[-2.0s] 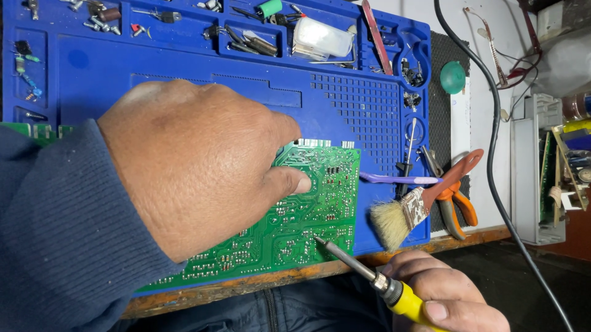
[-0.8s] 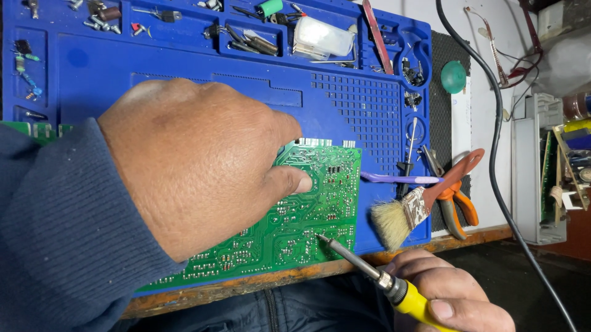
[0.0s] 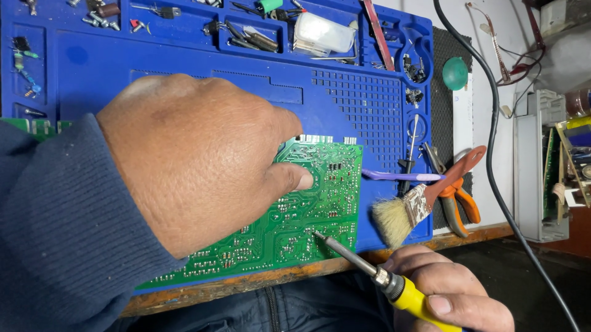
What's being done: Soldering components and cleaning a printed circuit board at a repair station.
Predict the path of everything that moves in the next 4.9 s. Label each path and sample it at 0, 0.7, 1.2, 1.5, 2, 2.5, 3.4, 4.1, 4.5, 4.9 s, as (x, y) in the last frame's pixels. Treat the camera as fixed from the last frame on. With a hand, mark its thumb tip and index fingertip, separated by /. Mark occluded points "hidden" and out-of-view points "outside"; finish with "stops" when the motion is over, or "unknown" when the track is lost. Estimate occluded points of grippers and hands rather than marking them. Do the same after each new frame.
right hand: (421, 326)/(444, 305) (417, 328)/(439, 304) (433, 324)/(446, 307) (434, 324)/(443, 308) (429, 324)/(442, 307) (436, 324)/(441, 309) (425, 326)/(439, 311) (411, 329)/(439, 313) (407, 330)/(439, 315) (406, 330)/(439, 316)

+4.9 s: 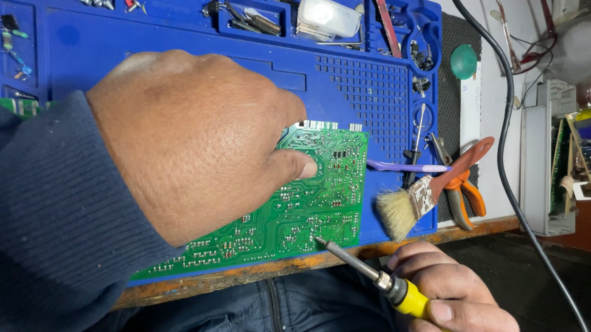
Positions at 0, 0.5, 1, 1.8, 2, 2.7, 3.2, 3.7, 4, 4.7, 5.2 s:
right hand: (409, 325)/(443, 311) (409, 327)/(443, 312) (418, 328)/(439, 316) (427, 324)/(426, 313) (421, 326)/(425, 313) (413, 331)/(434, 315) (418, 331)/(445, 310) outside/(444, 308) stops

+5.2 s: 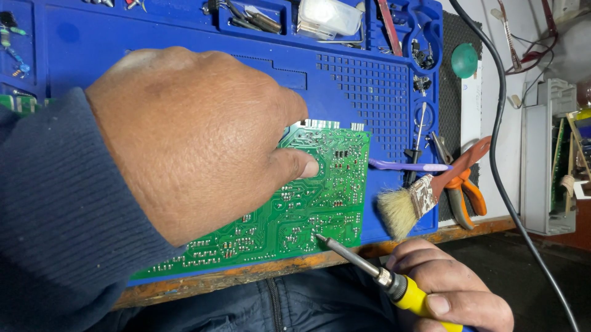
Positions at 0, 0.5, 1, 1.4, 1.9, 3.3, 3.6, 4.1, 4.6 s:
left hand: (303, 162)/(261, 148) (302, 161)/(262, 146) (302, 159)/(256, 148) (302, 158)/(257, 146) (302, 157)/(255, 145) (311, 161)/(250, 153) stops
right hand: outside/(442, 305) outside/(444, 305) (427, 331)/(446, 308) outside/(442, 310) outside/(441, 312) (443, 328)/(444, 310) (419, 324)/(436, 306) (424, 326)/(433, 300) (415, 327)/(430, 303)

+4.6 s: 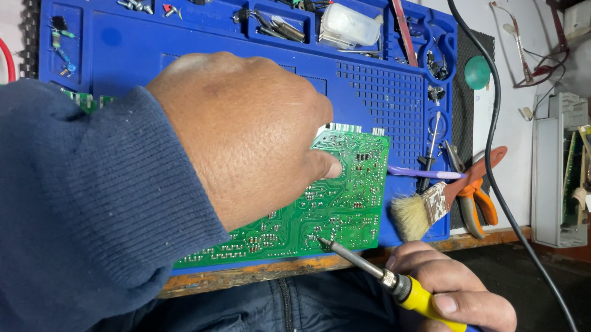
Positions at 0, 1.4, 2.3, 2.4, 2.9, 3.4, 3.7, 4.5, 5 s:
right hand: (431, 329)/(446, 306) (421, 329)/(443, 309) (421, 323)/(440, 307) (421, 324)/(441, 307) (419, 322)/(441, 306) (421, 322)/(440, 306) (417, 319)/(439, 306) (417, 321)/(439, 306) outside/(441, 315)

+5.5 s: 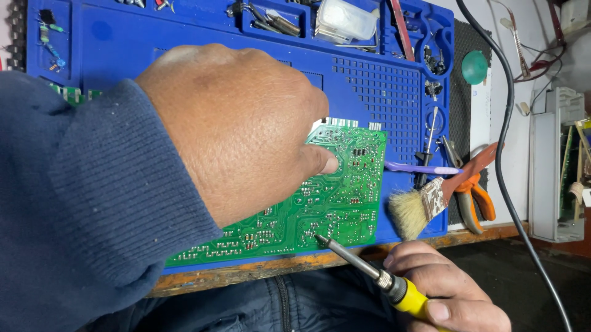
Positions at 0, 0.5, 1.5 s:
right hand: outside/(440, 311) (419, 330)/(437, 305) outside/(441, 307)

